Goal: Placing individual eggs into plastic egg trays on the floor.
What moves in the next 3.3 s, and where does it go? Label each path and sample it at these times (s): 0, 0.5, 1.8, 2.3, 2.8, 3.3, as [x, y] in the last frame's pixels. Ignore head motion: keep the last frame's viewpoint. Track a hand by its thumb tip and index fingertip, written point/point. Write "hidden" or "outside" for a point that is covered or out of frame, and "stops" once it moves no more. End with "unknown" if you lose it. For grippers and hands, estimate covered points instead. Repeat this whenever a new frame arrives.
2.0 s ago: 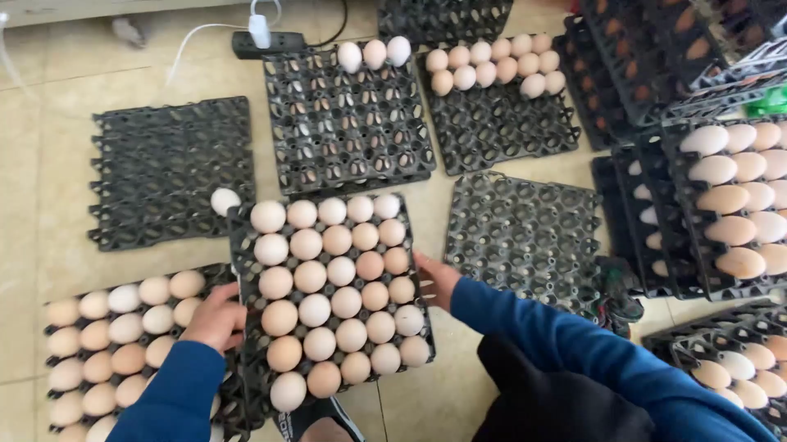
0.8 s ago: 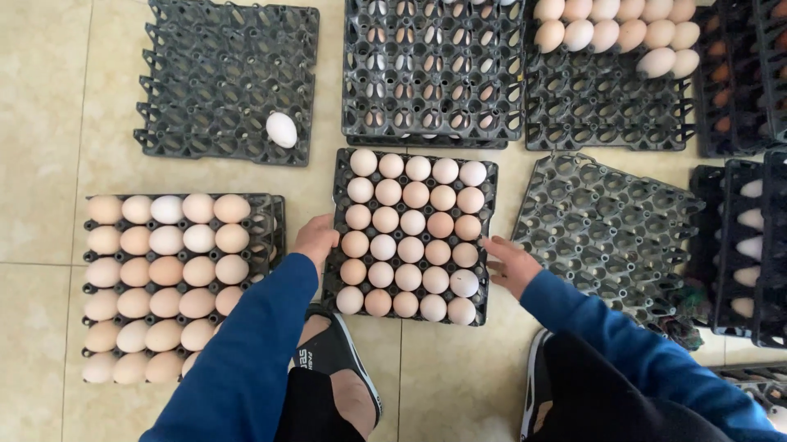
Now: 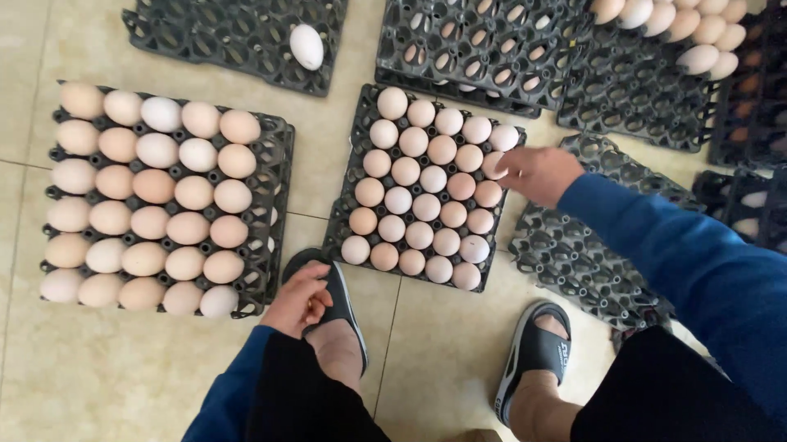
white egg: [473, 248] [473, 252] [500, 200] [704, 61] [679, 52] [685, 46]
left hand: [323, 283]/[326, 269] [321, 286]/[324, 271] [311, 299]/[315, 281] unknown
right hand: [499, 178]/[497, 166] [480, 268]/[467, 240] [519, 196]/[489, 181] [679, 69]/[712, 48] [664, 62]/[695, 41] [538, 159]/[538, 142]

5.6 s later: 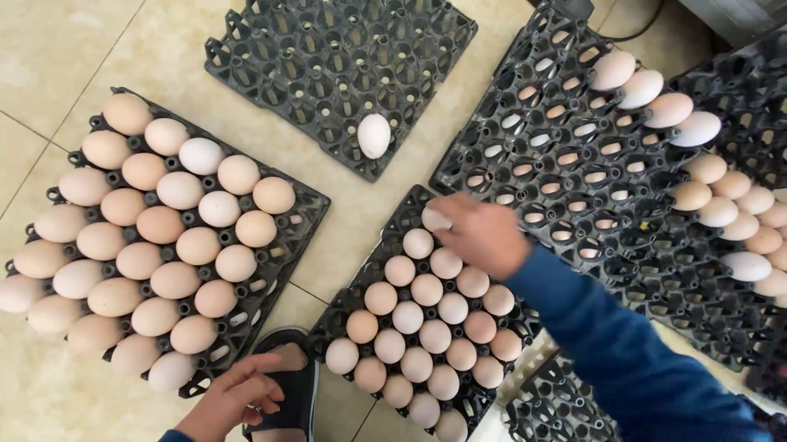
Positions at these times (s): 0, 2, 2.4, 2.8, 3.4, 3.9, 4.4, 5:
pale beige egg: [437, 217] [722, 235] [723, 240] [716, 248] stops
pale beige egg: [342, 356] [342, 356] [342, 356] [342, 356] [342, 356] [342, 356] [346, 342] [350, 340]
pale pinkish egg: [451, 426] [451, 426] [451, 426] [451, 426] [451, 426] [451, 426] [451, 426] [466, 413]
right hand: [446, 223]/[437, 198] [719, 235]/[745, 224] [692, 229]/[729, 216] [647, 249]/[647, 255] [540, 336]/[539, 332] [496, 401]/[498, 392] [485, 422]/[493, 407] [469, 418]/[483, 384]

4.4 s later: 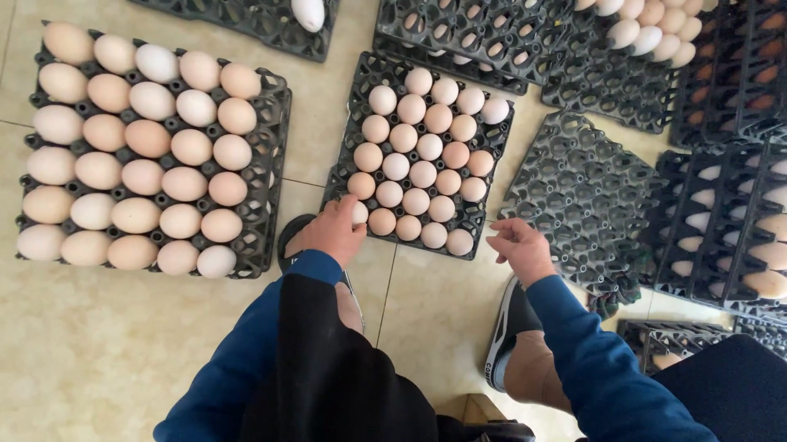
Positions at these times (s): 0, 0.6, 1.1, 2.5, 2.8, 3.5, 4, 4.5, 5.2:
pale pinkish egg: [459, 242] [473, 233] [489, 222] [507, 230] [495, 223] hidden hidden [480, 149] [523, 123]
pale beige egg: [416, 201] [416, 201] [416, 201] [408, 188] [395, 174] [338, 186] [333, 178] [340, 179] [332, 191]
light brown egg: [438, 118] [438, 118] [438, 118] [438, 118] [438, 118] [438, 118] [437, 124] [460, 113] [519, 86]
left hand: [358, 223]/[352, 206] [363, 223]/[354, 203] [367, 219]/[359, 198] [409, 209]/[402, 175] [391, 188]/[392, 156] [328, 168]/[341, 167] [307, 158]/[335, 159] [313, 156]/[342, 160] [309, 168]/[333, 171]
right hand: [491, 240]/[494, 228] [478, 237]/[479, 212] [510, 206]/[487, 208] [498, 207]/[497, 199] [485, 199]/[483, 191] [456, 148]/[459, 120] [446, 139]/[445, 112] [466, 130]/[465, 102] [515, 102]/[527, 75]

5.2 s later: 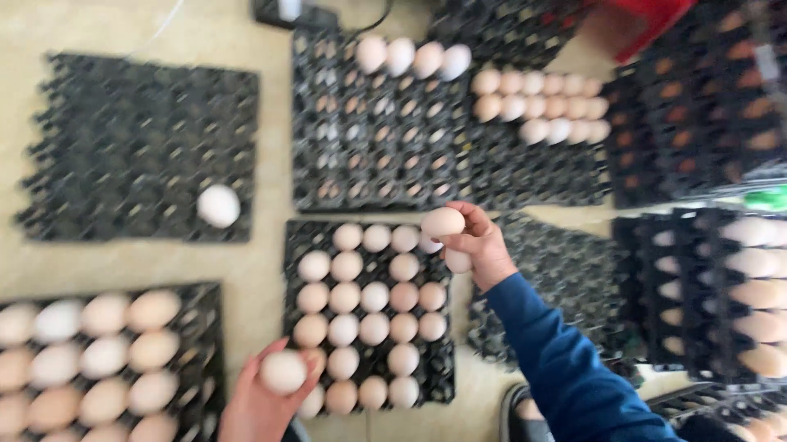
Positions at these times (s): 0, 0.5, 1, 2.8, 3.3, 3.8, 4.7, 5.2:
pale pinkish egg: [457, 258] [522, 161] [526, 193] [511, 154] [503, 102] [370, 47] [342, 55] [342, 55]
pale beige egg: [283, 371] hidden hidden hidden hidden [279, 372] [282, 204] [321, 54]
light brown egg: [443, 223] [521, 128] [514, 135] stops
pale beige egg: [346, 265] [346, 265] [346, 265] [500, 124] [492, 134] stops
right hand: [444, 238]/[450, 206] [512, 137]/[532, 119] [514, 166]/[527, 148] [488, 126]/[514, 119] [516, 94]/[514, 87] [360, 62]/[364, 30] [285, 227]/[265, 183] [330, 51]/[314, 29]

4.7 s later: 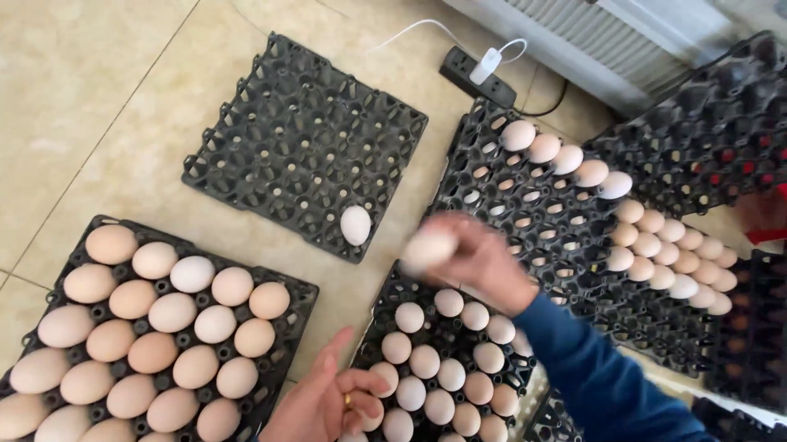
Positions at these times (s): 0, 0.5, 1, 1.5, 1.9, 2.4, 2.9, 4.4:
pale beige egg: [428, 249] [492, 121] stops
light brown egg: [504, 399] [504, 399] [504, 399] [504, 399] [500, 392] [538, 414] hidden hidden
reddish brown egg: [478, 387] [478, 387] [478, 387] [478, 387] [478, 387] [478, 387] [475, 382] [496, 146]
left hand: [327, 354]/[350, 331] [312, 383]/[336, 369] [319, 423]/[341, 407] outside/[344, 424] outside/[353, 435] outside/[358, 431] outside/[360, 433] [308, 439]/[320, 422]
right hand: [426, 274]/[425, 226] [502, 123]/[499, 100] [523, 300]/[517, 295] [542, 385]/[537, 372] [499, 408]/[500, 374] [558, 397]/[535, 390] [479, 392]/[477, 363] [491, 153]/[511, 141]

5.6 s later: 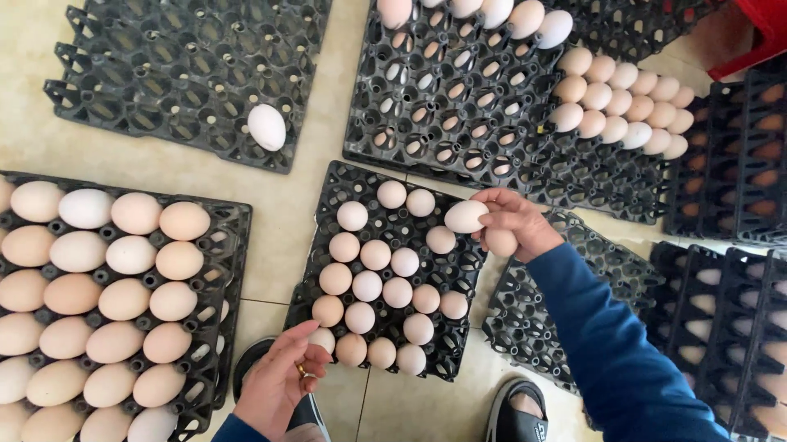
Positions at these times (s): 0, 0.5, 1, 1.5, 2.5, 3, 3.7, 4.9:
light brown egg: [500, 239] [493, 239] hidden hidden [433, 263] [422, 262] [406, 261] [402, 251]
pale pinkish egg: [466, 216] [465, 211] [452, 210] stops
pale beige egg: [352, 215] [352, 215] [352, 215] [356, 211] [328, 232] [325, 257] [323, 264] [314, 239]
light brown egg: [375, 254] [375, 254] [375, 254] [376, 253] [397, 238] [390, 237] [384, 230] [370, 257]
left hand: [300, 335]/[316, 324] [303, 333]/[318, 322] [318, 276]/[319, 257] [362, 221]/[353, 198] [313, 229]/[325, 204] [317, 242]/[333, 230] [315, 249]/[330, 238] [320, 237]/[310, 212]
right hand: [478, 219]/[473, 201] [473, 213]/[471, 194] [454, 221]/[457, 197] [389, 268]/[379, 241] [420, 249]/[399, 215] [410, 234]/[388, 214] [405, 226]/[386, 207] [418, 248]/[394, 227]

